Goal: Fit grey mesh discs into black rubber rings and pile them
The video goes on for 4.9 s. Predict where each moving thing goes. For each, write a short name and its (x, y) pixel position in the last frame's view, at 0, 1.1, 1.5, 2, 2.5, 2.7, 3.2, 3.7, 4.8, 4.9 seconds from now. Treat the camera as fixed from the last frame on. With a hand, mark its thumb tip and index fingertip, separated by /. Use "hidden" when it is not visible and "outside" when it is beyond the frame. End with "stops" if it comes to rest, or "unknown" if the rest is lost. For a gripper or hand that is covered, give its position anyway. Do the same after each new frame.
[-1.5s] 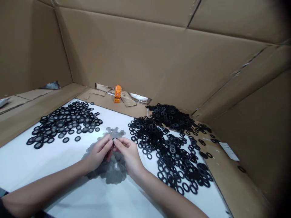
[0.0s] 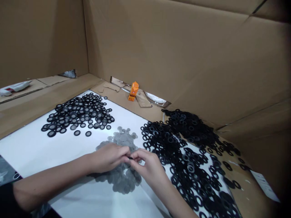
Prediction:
black rubber ring with grey mesh: (130, 158) (129, 149) (128, 149) (127, 151) (126, 150) (128, 149) (127, 151) (128, 149) (127, 153) (127, 154)
left hand: (128, 158)/(125, 160) (126, 146)/(121, 151) (127, 147)/(118, 156) (124, 150)/(114, 157) (125, 146)/(116, 156) (126, 146)/(115, 155) (125, 145)/(119, 156) (126, 144)/(118, 153) (125, 149)/(118, 157) (125, 148)/(119, 157)
right hand: (128, 159)/(130, 163) (126, 151)/(127, 155) (126, 151)/(126, 154) (127, 152)/(131, 158) (125, 152)/(129, 156) (125, 152)/(131, 155) (127, 150)/(131, 156) (126, 149)/(129, 154) (125, 155)/(130, 160) (124, 156)/(129, 160)

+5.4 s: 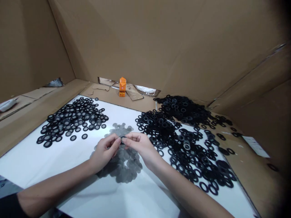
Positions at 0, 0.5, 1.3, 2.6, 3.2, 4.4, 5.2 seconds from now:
black rubber ring with grey mesh: (123, 140) (121, 142) (121, 147) (120, 144) (121, 139) (120, 140) (122, 142)
left hand: (121, 139)/(117, 149) (119, 141)/(114, 152) (118, 145)/(117, 148) (116, 144)/(115, 153) (117, 137)/(117, 132) (116, 141)/(124, 134) (118, 141)/(113, 149)
right hand: (121, 138)/(123, 141) (118, 144)/(122, 147) (122, 151)/(123, 152) (118, 144)/(120, 149) (121, 137)/(123, 145) (120, 141)/(122, 147) (121, 144)/(122, 146)

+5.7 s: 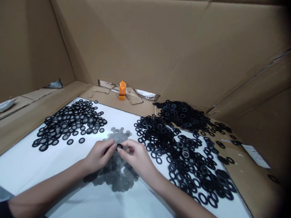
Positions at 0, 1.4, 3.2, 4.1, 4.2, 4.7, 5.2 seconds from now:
left hand: (115, 145)/(108, 153) (121, 152)/(122, 144) (118, 148)/(124, 141) (118, 155)/(123, 144) (118, 153)/(124, 145) (118, 147)/(116, 152) (120, 144)/(116, 152)
right hand: (119, 149)/(118, 149) (124, 145)/(120, 152) outside (117, 152)/(124, 156) (118, 153)/(126, 156) (121, 149)/(121, 152) (123, 146)/(122, 151)

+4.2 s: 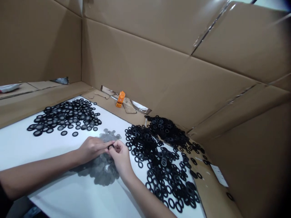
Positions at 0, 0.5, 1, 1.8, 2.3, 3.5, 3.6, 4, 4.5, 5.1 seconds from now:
black rubber ring with grey mesh: (111, 147) (111, 146) (112, 143) (110, 143) (101, 126) hidden hidden hidden hidden hidden
black rubber ring: hidden hidden hidden hidden (130, 136) (122, 142) (118, 143) (115, 143) (113, 144) (116, 143)
left hand: (108, 148)/(114, 142) (108, 143)/(105, 148) (111, 140)/(106, 147) (109, 146)/(111, 141) (103, 130)/(104, 125) (111, 143)/(109, 146) (112, 142)/(110, 146) (111, 142)/(109, 145) (111, 142)/(108, 145) (108, 136)/(106, 138)
right hand: (108, 147)/(115, 151) (111, 145)/(110, 148) (113, 142)/(112, 147) (115, 140)/(112, 150) (130, 138)/(128, 139) (121, 142)/(122, 141) (117, 142)/(119, 142) (115, 143)/(114, 143) (115, 141)/(110, 141) (116, 140)/(115, 138)

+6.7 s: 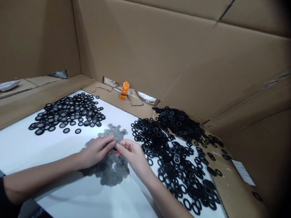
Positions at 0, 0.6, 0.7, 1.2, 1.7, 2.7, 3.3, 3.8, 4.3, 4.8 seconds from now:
right hand: (116, 143)/(116, 148) (115, 146)/(116, 149) (114, 148)/(116, 149) (116, 144)/(118, 147) (116, 149)/(118, 151) (115, 153)/(118, 155) (119, 145)/(119, 147) (115, 145)/(116, 151) (116, 147)/(117, 150) (112, 150)/(113, 148)

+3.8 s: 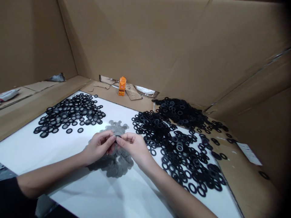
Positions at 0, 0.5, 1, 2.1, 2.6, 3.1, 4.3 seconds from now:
black rubber ring: (118, 139) (119, 140) (116, 140) (114, 149) (119, 145) (118, 147) (119, 141)
grey mesh disc: (118, 139) (119, 141) (116, 141) (114, 149) (119, 146) (118, 147) (119, 142)
left hand: (116, 136)/(113, 146) (115, 138)/(113, 145) (112, 137)/(108, 146) (113, 139)/(109, 146) (118, 141)/(113, 149) (116, 144)/(109, 153) (118, 136)/(112, 145)
right hand: (115, 139)/(117, 145) (117, 140)/(119, 144) (113, 144)/(114, 142) (114, 149)/(115, 150) (118, 147)/(117, 148) (116, 147)/(119, 150) (117, 142)/(119, 145)

